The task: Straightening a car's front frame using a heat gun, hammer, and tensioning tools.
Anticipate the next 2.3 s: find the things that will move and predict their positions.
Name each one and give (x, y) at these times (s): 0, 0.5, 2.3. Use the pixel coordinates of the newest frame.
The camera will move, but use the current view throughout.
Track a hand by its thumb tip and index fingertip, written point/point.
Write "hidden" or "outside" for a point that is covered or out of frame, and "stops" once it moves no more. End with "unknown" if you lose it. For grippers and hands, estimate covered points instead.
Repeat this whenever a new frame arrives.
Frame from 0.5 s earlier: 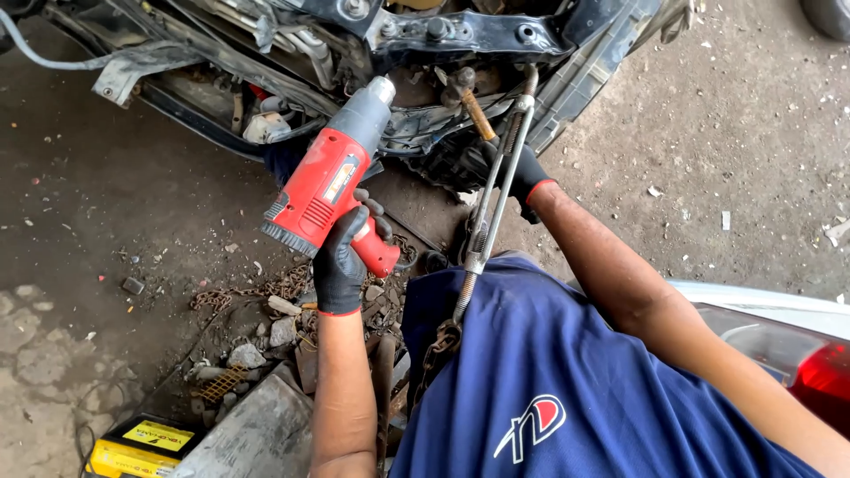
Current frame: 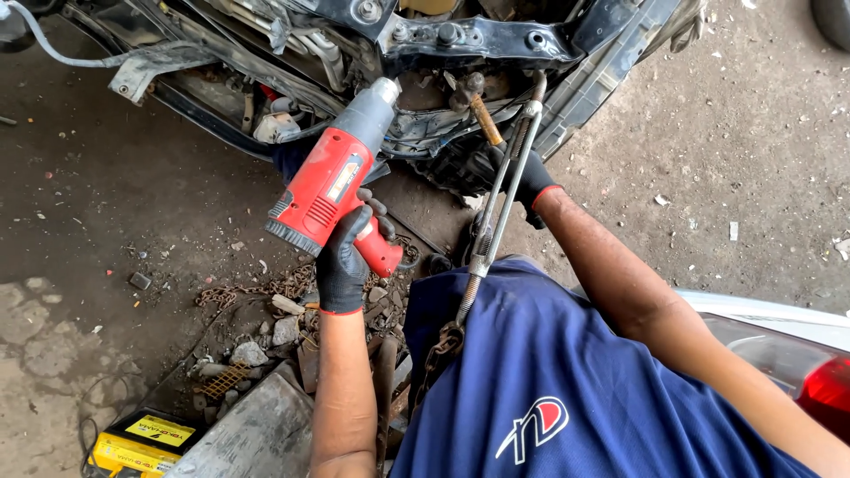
red and gray heat gun: (332, 178) (342, 178) (342, 197)
wooden-handled ball-peen hammer: (486, 121) (485, 120) (471, 139)
left hand: (361, 211)/(363, 194) (371, 213)/(372, 196) (346, 283)/(359, 256)
right hand: (490, 150)/(497, 162) (489, 149)/(496, 165) (472, 155)/(474, 160)

